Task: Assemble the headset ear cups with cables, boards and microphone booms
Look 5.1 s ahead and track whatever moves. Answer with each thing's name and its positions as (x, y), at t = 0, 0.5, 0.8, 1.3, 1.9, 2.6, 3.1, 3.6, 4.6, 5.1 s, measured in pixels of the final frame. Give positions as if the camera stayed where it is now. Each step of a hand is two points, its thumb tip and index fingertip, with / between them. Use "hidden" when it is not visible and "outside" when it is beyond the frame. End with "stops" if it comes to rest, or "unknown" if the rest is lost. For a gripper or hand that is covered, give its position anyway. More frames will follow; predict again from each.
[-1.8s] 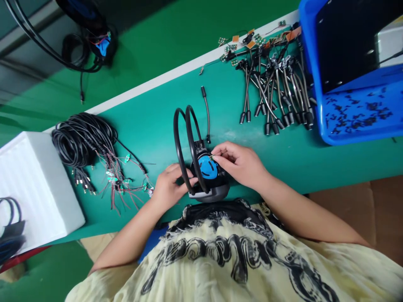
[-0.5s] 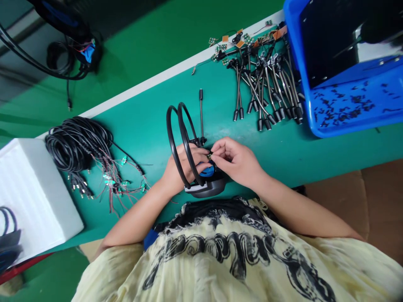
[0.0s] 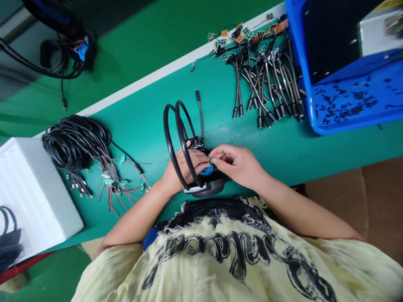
black headset with blue ear cup insert: (195, 161) (195, 162) (194, 161) (192, 163) (193, 163) (192, 163) (183, 163) (183, 164) (196, 159) (196, 158)
black electric screwdriver: hidden hidden hidden hidden hidden hidden hidden hidden (259, 95) (252, 106)
left hand: (209, 166)/(210, 161) (210, 169)/(212, 166) (212, 168)/(213, 166) (212, 164)/(212, 163) (213, 164)/(211, 162) (211, 163)/(211, 164) (205, 159)/(205, 161) (206, 161)/(207, 161) (206, 162)/(210, 162) unknown
right hand: (213, 162)/(209, 159) (221, 168)/(219, 159) (217, 160)/(213, 153) (213, 153)/(209, 150) (214, 154)/(210, 151) (240, 140)/(233, 128) unknown

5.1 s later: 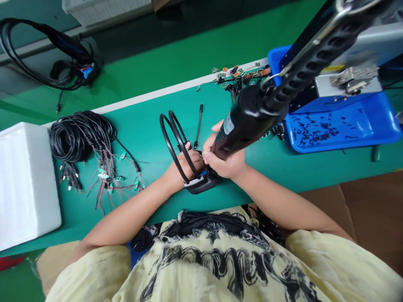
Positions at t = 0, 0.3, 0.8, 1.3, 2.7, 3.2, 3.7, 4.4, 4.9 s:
black headset with blue ear cup insert: (193, 163) (193, 163) (191, 162) (193, 163) (190, 169) (188, 169) (188, 169) stops
flexible microphone boom with board: (200, 123) (200, 123) (200, 123) (200, 121) (253, 190) (240, 180) (240, 186) (237, 180) (240, 180)
black electric screwdriver: (244, 122) (251, 116) (264, 105) (333, 43) hidden hidden hidden hidden hidden

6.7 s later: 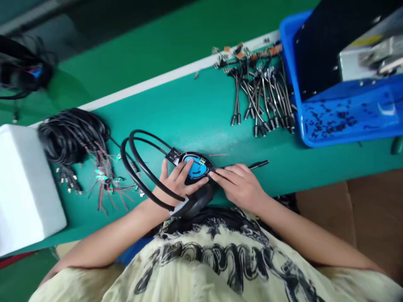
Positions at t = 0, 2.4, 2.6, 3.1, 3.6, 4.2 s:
black headset with blue ear cup insert: (180, 174) (209, 159) (209, 161) (211, 158) (209, 159) (205, 163)
flexible microphone boom with board: (241, 170) (187, 117) (187, 114) (188, 107) (194, 111) (192, 110)
coiled black cable with circuit board: hidden (110, 248) (178, 165) (177, 162) (157, 164) (131, 146)
left hand: (193, 185)/(207, 176) (3, 225)/outside (143, 114)/(128, 96) (122, 98)/(132, 87) (82, 102)/(102, 86) (145, 114)/(151, 100)
right hand: (223, 182)/(211, 175) (218, 136)/(206, 134) (219, 140)/(207, 138) (226, 167)/(226, 152) (188, 156)/(189, 158) (176, 164)/(175, 143)

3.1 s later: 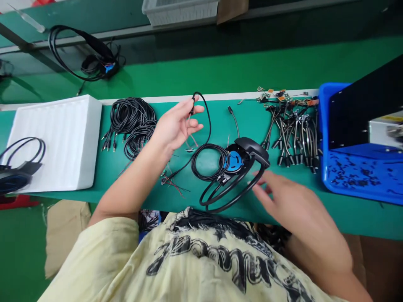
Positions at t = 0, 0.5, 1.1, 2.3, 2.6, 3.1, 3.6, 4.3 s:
flexible microphone boom with board: (236, 122) (240, 125) (241, 124) stops
coiled black cable with circuit board: (210, 161) (203, 154) (181, 136) (187, 134) (187, 134) (189, 134) (178, 119) (182, 131)
left hand: (192, 101)/(198, 96) (174, 97)/(187, 91) (204, 116)/(210, 109) (197, 163)/(199, 157) (195, 165)/(193, 161) (199, 168)/(199, 166) (187, 130)/(183, 128) (222, 167)/(229, 155)
right hand: (249, 179)/(251, 167) (218, 160)/(216, 163) (208, 162)/(211, 146) (217, 167)/(220, 159) (217, 169)/(219, 161) (219, 168)/(221, 164) (215, 167)/(216, 161) (223, 163)/(228, 155)

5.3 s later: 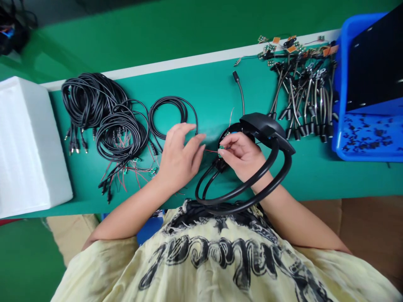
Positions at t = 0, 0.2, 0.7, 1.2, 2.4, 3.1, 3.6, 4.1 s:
black headset with blue ear cup insert: (248, 159) (246, 159) (243, 162) (243, 160) (215, 167) (209, 169) (209, 169) (199, 162)
left hand: (206, 151)/(207, 140) (221, 164)/(222, 150) (223, 163)/(225, 151) (224, 162)/(222, 150) (231, 147)/(225, 140) (222, 156)/(219, 150) (222, 156)/(219, 150) (219, 152)/(220, 146)
right hand: (218, 151)/(221, 145) (219, 152)/(224, 144) (223, 151)/(227, 142) (223, 150)/(225, 142) (225, 166)/(230, 139) (222, 173)/(229, 145) (220, 174)/(227, 146) unknown

